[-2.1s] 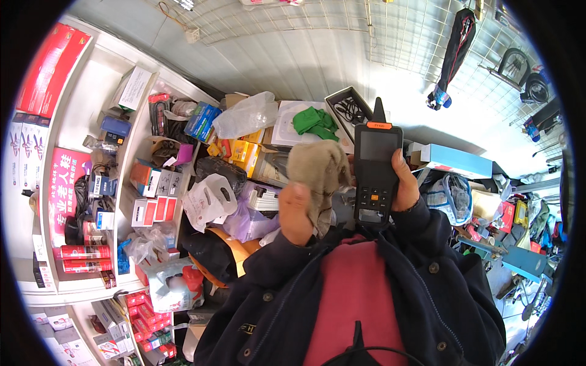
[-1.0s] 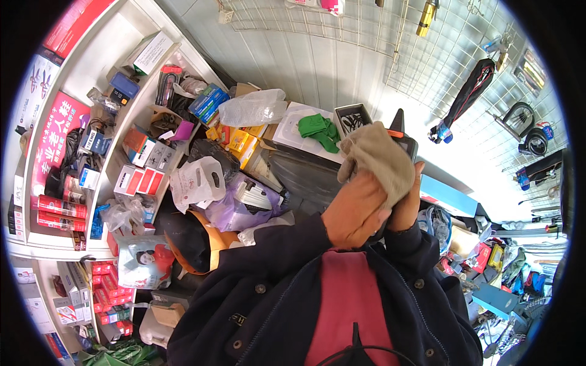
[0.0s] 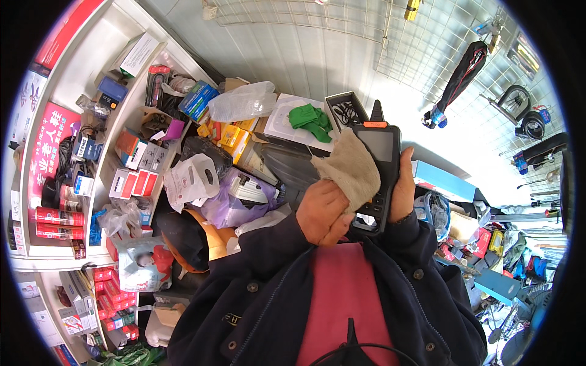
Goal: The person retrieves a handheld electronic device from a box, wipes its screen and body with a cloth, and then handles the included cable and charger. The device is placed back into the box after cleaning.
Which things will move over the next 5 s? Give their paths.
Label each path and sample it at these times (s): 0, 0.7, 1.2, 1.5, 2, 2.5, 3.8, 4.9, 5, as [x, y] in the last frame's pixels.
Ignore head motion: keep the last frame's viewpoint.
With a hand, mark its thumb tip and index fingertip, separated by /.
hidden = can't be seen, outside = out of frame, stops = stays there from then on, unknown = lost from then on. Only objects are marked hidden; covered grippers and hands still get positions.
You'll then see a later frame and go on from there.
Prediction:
black handheld electronic device: [379, 176] [367, 180] [369, 175] [368, 183] [371, 181] [367, 183] [350, 185] stops
beige cleaning cloth: [351, 170] [336, 184] [348, 188] [335, 190] [343, 194] [337, 195] [335, 195] [308, 194] [321, 186]
left hand: [352, 220]/[362, 193] [327, 224]/[342, 200] [342, 236]/[356, 213] [329, 223]/[341, 202] [338, 243]/[350, 223] [324, 229]/[338, 211] [339, 244]/[347, 227] [293, 203]/[309, 179] [325, 212]/[327, 192]
right hand: [412, 148]/[368, 138] [404, 148]/[358, 144] [404, 151]/[362, 144] [403, 151]/[364, 144] [402, 150]/[363, 144] [399, 150]/[363, 145] [374, 155]/[339, 153] [380, 153]/[343, 155] [378, 152]/[343, 152]

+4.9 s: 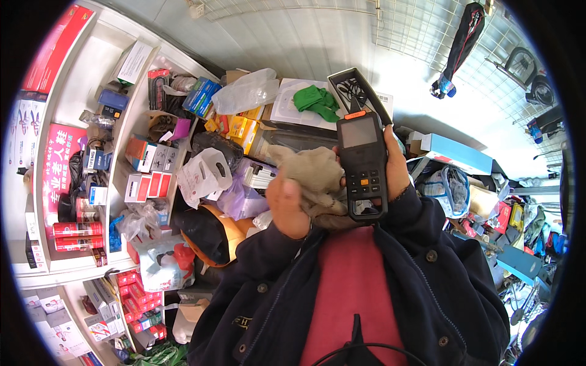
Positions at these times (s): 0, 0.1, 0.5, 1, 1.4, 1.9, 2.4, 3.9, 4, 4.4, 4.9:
black handheld electronic device: [363, 165] [363, 165] [365, 157] [363, 157] [363, 164] [363, 165] [359, 155] [361, 148] [363, 148] [373, 155] [377, 152]
beige cleaning cloth: [313, 176] [327, 165] [347, 170] [345, 170] [336, 161] [332, 176] [341, 173] [346, 179] [349, 178] [332, 187] [344, 187]
left hand: [297, 186]/[314, 160] [333, 193]/[334, 171] [361, 224]/[368, 209] [357, 218]/[365, 202] [344, 193]/[347, 177] [319, 210]/[336, 198] [355, 225]/[364, 209] [349, 223]/[355, 203] [354, 228]/[362, 208] [337, 223]/[344, 205] [347, 225]/[354, 208]
right hand: [388, 126]/[349, 131] [386, 125]/[349, 129] [386, 126]/[351, 131] [385, 126]/[350, 129] [384, 126]/[349, 130] [386, 126]/[350, 129] [382, 126]/[345, 130] [385, 124]/[341, 129] [388, 122]/[344, 126] [402, 123]/[360, 123] [406, 119]/[363, 118]

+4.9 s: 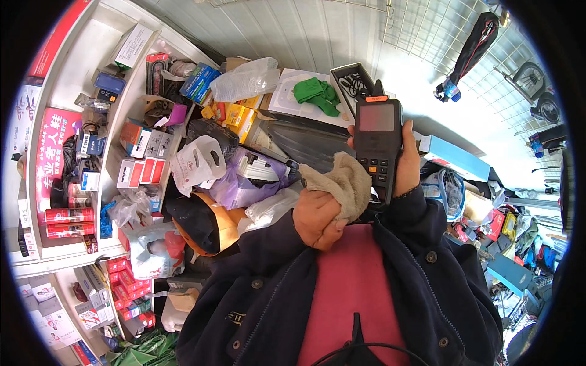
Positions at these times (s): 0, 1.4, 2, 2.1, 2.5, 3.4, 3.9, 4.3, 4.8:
beige cleaning cloth: [342, 185] [328, 168] [330, 166] [332, 168] [331, 168] [305, 184] [331, 174] [334, 178] [315, 182]
left hand: [342, 224]/[350, 207] [334, 189]/[339, 171] [349, 197]/[349, 185] [348, 200]/[349, 188] [345, 199]/[347, 185] [266, 183]/[289, 151] [346, 218]/[352, 196] [339, 220]/[346, 201] [319, 207]/[325, 188]
right hand: [410, 120]/[365, 115] [413, 121]/[364, 112] [406, 131]/[365, 119] [405, 133]/[365, 120] [403, 136]/[364, 123] [416, 123]/[361, 110] [412, 128]/[358, 114] [411, 126]/[356, 117] [412, 123]/[357, 110]

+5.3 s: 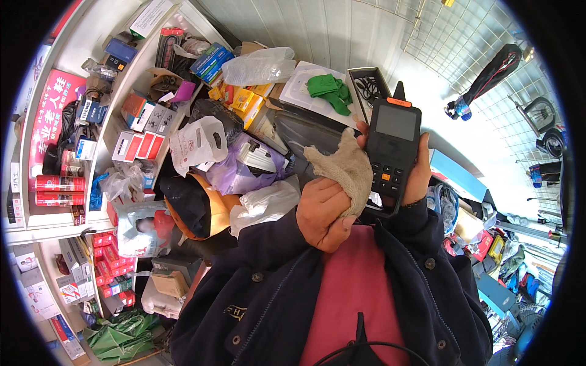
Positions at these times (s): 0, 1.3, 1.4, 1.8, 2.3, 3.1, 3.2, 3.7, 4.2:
black handheld electronic device: [391, 156] [392, 135] [398, 134] [388, 186] [389, 162] [371, 198] [370, 203] [372, 201] [377, 202]
beige cleaning cloth: [344, 169] [371, 155] [370, 143] [370, 129] [361, 137] [325, 158] [324, 167] [319, 174] [329, 161]
left hand: [350, 217]/[358, 198] [377, 203]/[386, 176] [381, 199]/[387, 172] [385, 169]/[388, 142] [366, 170]/[373, 137] [298, 170]/[330, 131] [299, 182]/[329, 140] [302, 211]/[322, 152] [311, 179]/[335, 139]
right hand: [430, 133]/[381, 113] [425, 138]/[376, 126] [426, 139]/[377, 125] [421, 141]/[381, 123] [412, 142]/[373, 124] [389, 209]/[353, 178] [389, 215]/[350, 186] [399, 210]/[351, 190] [410, 211]/[352, 192]

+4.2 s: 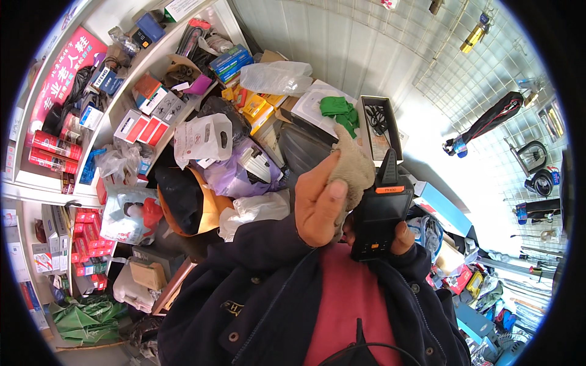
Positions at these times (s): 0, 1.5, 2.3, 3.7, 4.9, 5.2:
black handheld electronic device: [380, 215] [368, 188] [372, 185] [368, 179] [384, 185] [391, 192]
beige cleaning cloth: [351, 169] [345, 171] [360, 165] [350, 150] [319, 166] [328, 165]
left hand: [335, 182]/[355, 152] [344, 196]/[345, 161] [371, 202]/[374, 182] [364, 187]/[362, 179] [280, 153]/[302, 133] [290, 150]/[307, 124]
right hand: [409, 225]/[357, 205] [347, 214]/[385, 163] [355, 207]/[386, 159] [357, 202]/[384, 155] [379, 217]/[368, 170] [432, 190]/[376, 165]

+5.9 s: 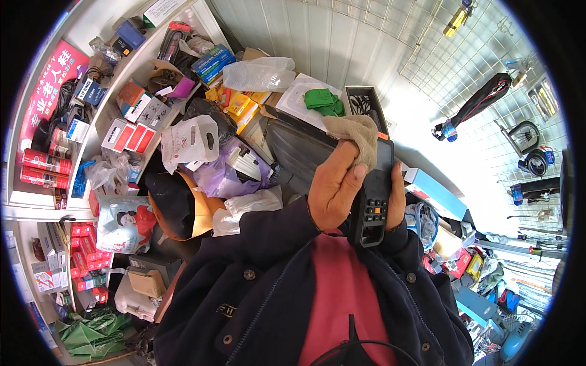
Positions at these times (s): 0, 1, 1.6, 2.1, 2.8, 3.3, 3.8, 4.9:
black handheld electronic device: [374, 190] [396, 156] [382, 145] [374, 209] [392, 157] [403, 142] [383, 136] [393, 177]
beige cleaning cloth: [355, 134] [356, 181] [378, 177] [366, 124] [362, 113] [363, 148] [358, 136] [324, 141]
left hand: [362, 167]/[368, 139] [324, 184]/[347, 162] [374, 225]/[391, 219] [375, 155]/[365, 107] [388, 158]/[384, 111] [367, 176]/[369, 144] [367, 166]/[366, 120] [307, 131]/[323, 121]
right hand: [403, 162]/[367, 154] [421, 145]/[387, 132] [405, 172]/[364, 160] [389, 171]/[373, 153] [402, 154]/[383, 131] [415, 174]/[398, 122] [359, 191]/[390, 125] [422, 201]/[370, 146]

